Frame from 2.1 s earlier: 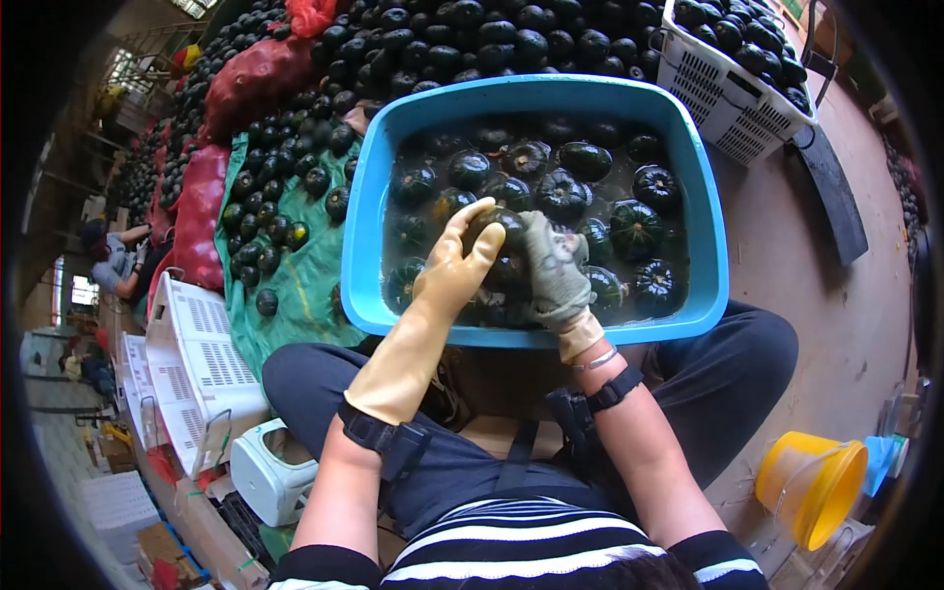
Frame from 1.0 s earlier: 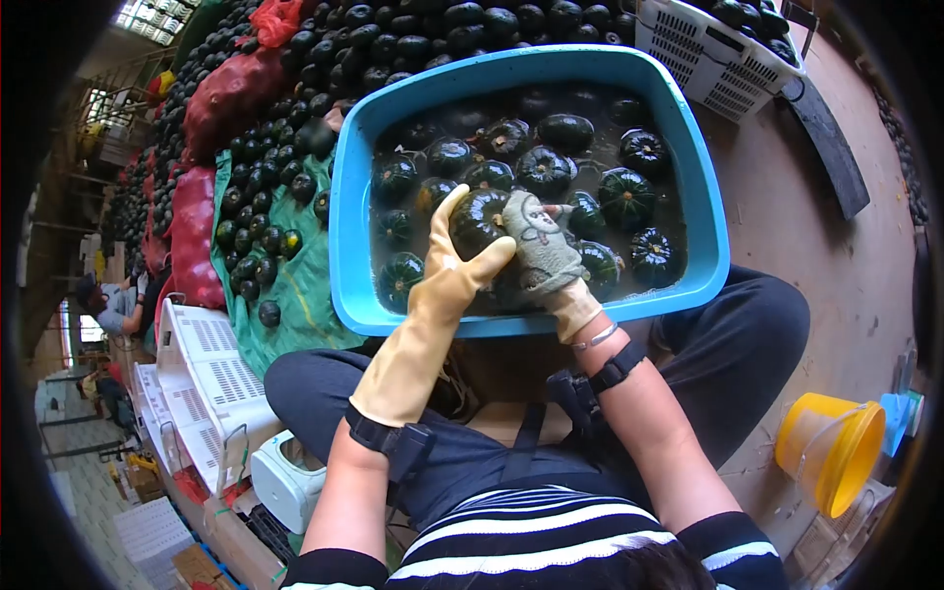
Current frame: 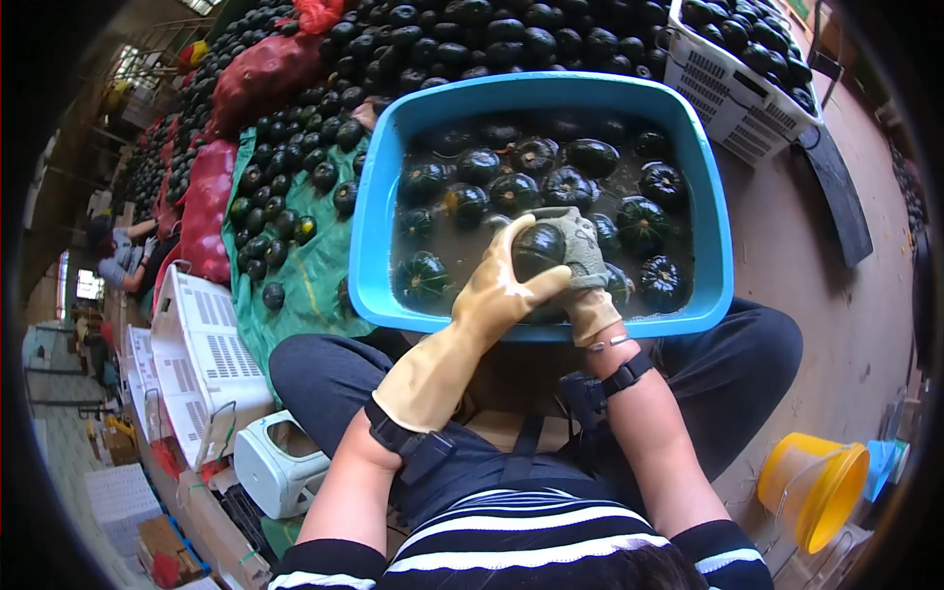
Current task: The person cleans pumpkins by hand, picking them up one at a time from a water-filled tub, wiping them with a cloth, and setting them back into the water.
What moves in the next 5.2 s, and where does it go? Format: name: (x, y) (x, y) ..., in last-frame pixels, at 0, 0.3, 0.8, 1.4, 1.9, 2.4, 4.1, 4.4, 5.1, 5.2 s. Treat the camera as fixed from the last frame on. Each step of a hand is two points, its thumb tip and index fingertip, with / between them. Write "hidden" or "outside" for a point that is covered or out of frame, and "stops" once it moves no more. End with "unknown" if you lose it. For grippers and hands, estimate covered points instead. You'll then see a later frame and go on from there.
grey-green patterned cloth: (578, 251) (541, 261) (528, 260) (540, 272) (565, 292) (565, 263) (528, 259) (546, 264) (600, 259) (598, 260)
dark green pumpkin: (538, 249) (323, 277) hidden hidden hidden hidden hidden hidden hidden hidden
green striped pumpkin: (422, 277) (422, 277) (422, 277) (507, 251) (542, 243) (519, 276) hidden hidden hidden hidden
green pumpkin with orange patch: (466, 204) (466, 204) (466, 204) (466, 204) (466, 204) (466, 204) hidden (531, 238) (561, 234) (540, 241)
left hand: (567, 271)/(535, 226) (277, 270)/(318, 253) (408, 279)/(404, 232) (510, 277)/(509, 226) (545, 286)/(512, 181) (529, 267)/(515, 228) (493, 223)/(479, 213) (535, 247)/(534, 217) (577, 278)/(531, 183) (576, 281)/(515, 210)
right hand: (533, 254)/(531, 230) (550, 231)/(535, 224) (531, 257)/(520, 234) (508, 261)/(510, 224) (540, 259)/(533, 232) (519, 273)/(524, 233) (520, 245)/(511, 228) (538, 220)/(531, 218) (551, 270)/(583, 213) (566, 241)/(573, 215)

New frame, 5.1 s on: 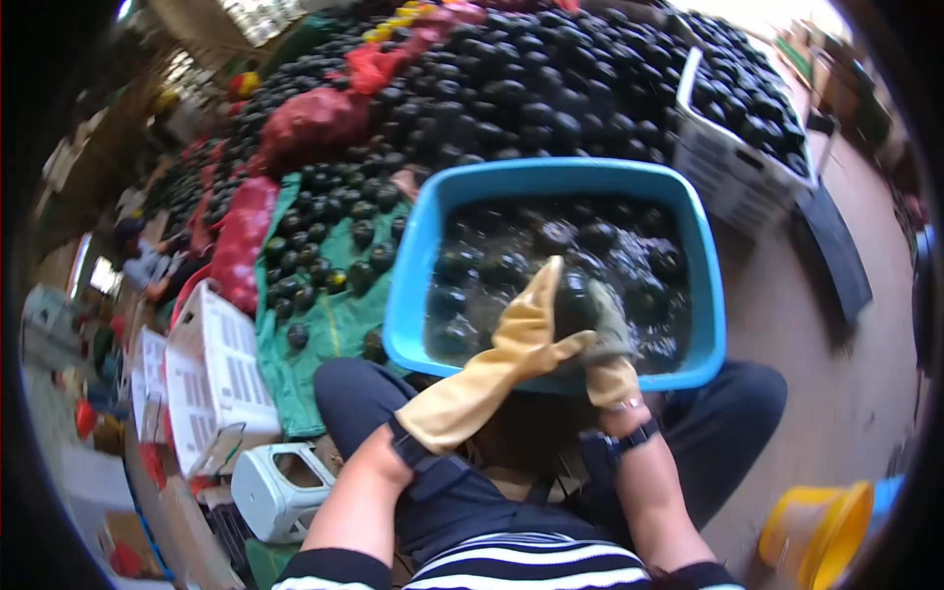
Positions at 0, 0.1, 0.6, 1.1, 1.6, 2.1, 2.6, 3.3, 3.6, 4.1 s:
grey-green patterned cloth: (606, 322) (606, 325) (583, 334) (591, 333) (587, 320) (578, 329) (564, 325) (567, 320) (582, 335) (572, 331)
green pumpkin with orange patch: (575, 302) (556, 309) (523, 321) (557, 322) (538, 316) (535, 321) hidden hidden hidden hidden
small dark green pumpkin: hidden hidden hidden hidden hidden hidden hidden (536, 297) (547, 311) (533, 320)
left hand: (586, 336)/(553, 255) (585, 338)/(538, 278) (525, 283)/(534, 285) (573, 273)/(568, 273) (562, 332)/(543, 286) (552, 305)/(552, 296) (487, 240)/(475, 218) (545, 280)/(550, 279) (563, 320)/(545, 285) (555, 343)/(534, 303)
right hand: (565, 330)/(594, 284) (579, 308)/(586, 286) (556, 314)/(558, 301) (589, 288)/(561, 284) (559, 303)/(563, 290) (545, 333)/(552, 303) (558, 311)/(559, 290) (550, 297)/(558, 277) (558, 315)/(567, 308) (543, 345)/(558, 316)

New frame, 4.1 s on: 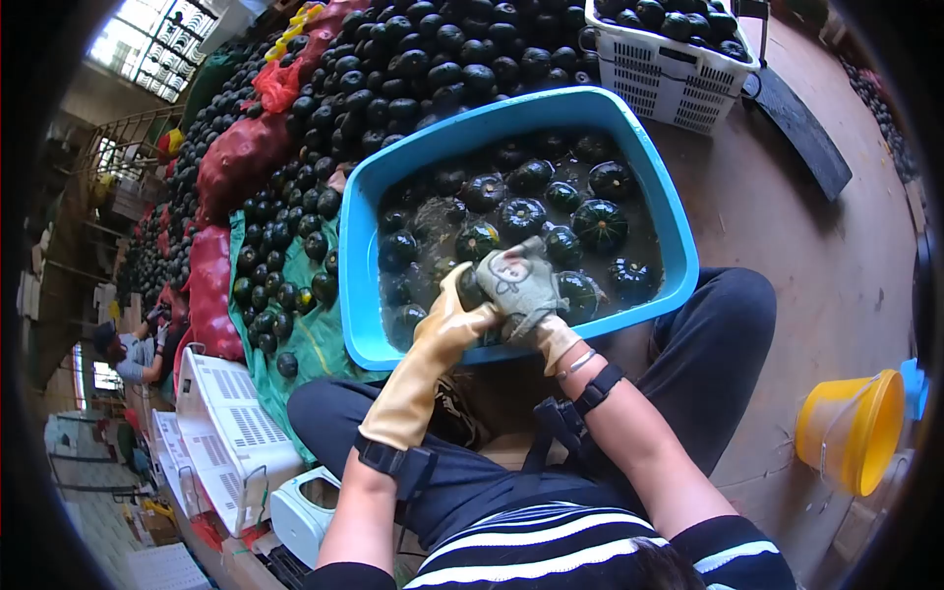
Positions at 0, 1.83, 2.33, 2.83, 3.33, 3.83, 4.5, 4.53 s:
grey-green patterned cloth: (521, 286) (504, 296) (539, 283) (535, 276) (526, 293) (540, 274) (519, 294) (524, 296)
small dark green pumpkin: (475, 288) (181, 427) hidden hidden hidden hidden hidden hidden
green pumpkin with yellow spot: (476, 242) hidden (475, 235) (500, 268) (488, 263) (497, 276) (481, 295) (482, 296)
left hand: (501, 306)/(473, 269) (177, 431)/(189, 404) (505, 251)/(479, 217) (516, 277)/(505, 243) (506, 272)/(477, 216) (525, 303)/(461, 246) (477, 245)/(498, 259) (479, 243)/(501, 258)
right hand: (494, 310)/(501, 276) (494, 272)/(479, 270) (538, 264)/(543, 254) (496, 280)/(498, 258) (484, 292)/(496, 257) (503, 303)/(508, 251) (475, 316)/(471, 281) (476, 319)/(473, 274)

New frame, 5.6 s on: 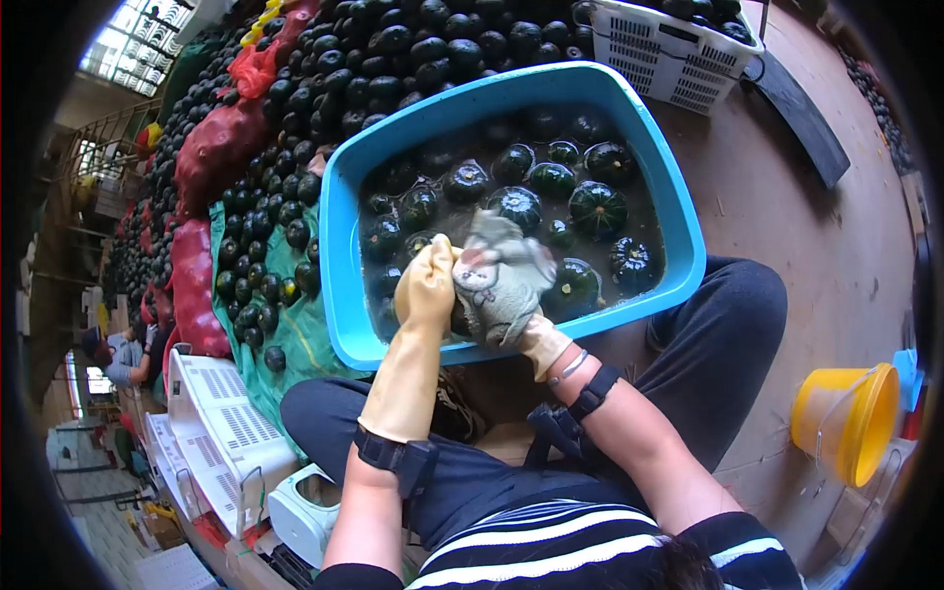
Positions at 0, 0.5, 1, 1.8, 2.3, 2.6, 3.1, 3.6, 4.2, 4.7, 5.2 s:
grey-green patterned cloth: (501, 280) (540, 261) (510, 284) (512, 294) (519, 289) (510, 291) (510, 280) (522, 280) (530, 274) (536, 281) (516, 282)
green pumpkin with yellow spot: (463, 292) (490, 266) (465, 296) (457, 315) (180, 448) hidden hidden hidden hidden hidden hidden
dark green pumpkin: hidden hidden hidden hidden hidden hidden (446, 236) (487, 259) (477, 271) (493, 293) (464, 278)
left hand: (436, 238)/(455, 258) (491, 265)/(461, 232) (430, 252)/(483, 255) (439, 293)/(463, 282) (185, 428)/(189, 422) (393, 260)/(380, 225) (446, 243)/(446, 230) (508, 274)/(491, 212) (509, 271)/(477, 242) (505, 321)/(488, 270) (459, 243)/(469, 240)
right hand: (468, 285)/(464, 255) (498, 249)/(505, 237) (476, 286)/(476, 265) (511, 313)/(491, 278) (485, 284)/(487, 256) (496, 265)/(492, 265) (479, 285)/(481, 264) (484, 274)/(488, 256) (488, 286)/(499, 264) (491, 292)/(487, 262) (488, 275)/(487, 258)

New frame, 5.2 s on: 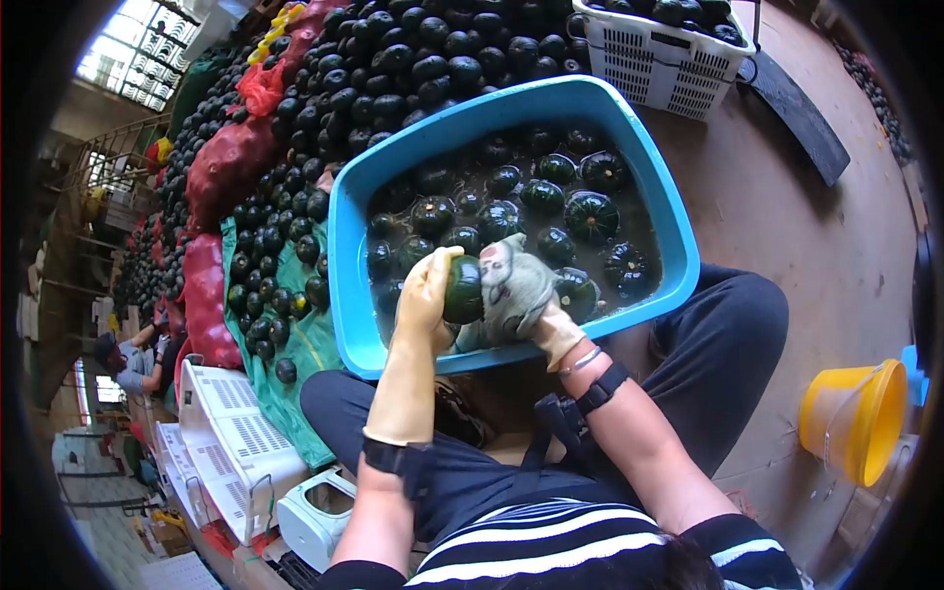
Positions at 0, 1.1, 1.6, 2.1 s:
grey-green patterned cloth: (512, 292) (517, 294) (505, 293) (561, 267)
dark green pumpkin: (462, 289) (479, 286) (469, 304) (509, 265)
left hand: (456, 257)/(466, 254) (462, 261)/(474, 250) (452, 245)/(484, 260) (508, 266)/(475, 235)
right hand: (484, 286)/(484, 270) (481, 287)/(490, 258) (471, 292)/(468, 278) (540, 266)/(528, 247)

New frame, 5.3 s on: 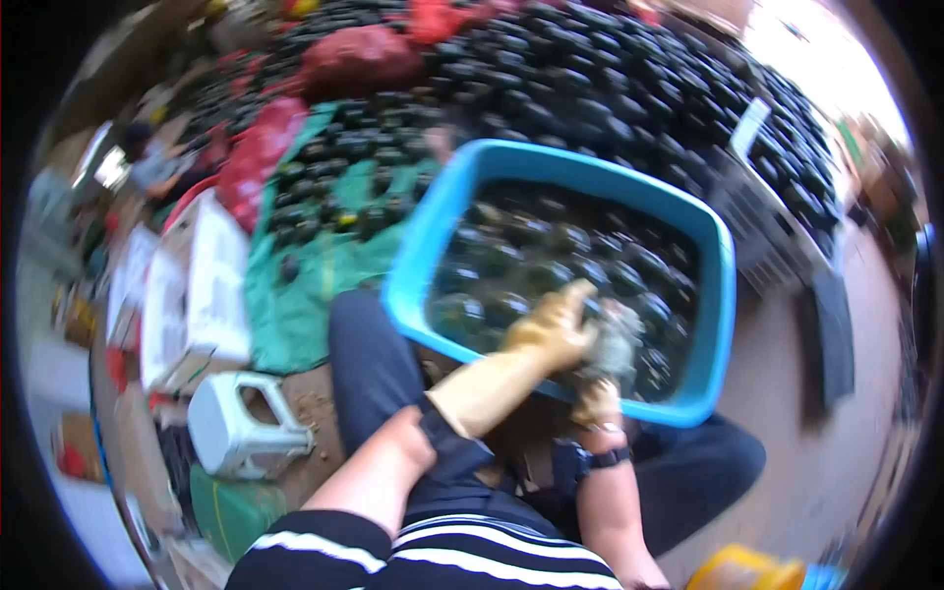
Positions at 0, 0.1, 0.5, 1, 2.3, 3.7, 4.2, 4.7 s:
grey-green patterned cloth: (612, 342) (608, 351) (576, 343) (598, 352) (623, 344) (612, 348) (566, 346) (570, 344)
dark green pumpkin: (590, 314) (590, 327) (240, 245) hidden hidden hidden hidden hidden
large dark green pumpkin: hidden hidden hidden (524, 230) (590, 311) (577, 330) (513, 296) hidden
left hand: (599, 321)/(585, 289) (594, 334)/(581, 310) (210, 248)/(232, 238) (551, 252)/(544, 234) (614, 345)/(593, 266) (593, 319)/(593, 307) (508, 285)/(514, 266) (338, 176)/(358, 173)
right hand: (593, 315)/(593, 313) (601, 314)/(595, 309) (576, 336)/(578, 317) (621, 339)/(621, 338) (586, 322)/(612, 307) (597, 312)/(594, 306) (603, 310)/(580, 316) (571, 335)/(571, 325)

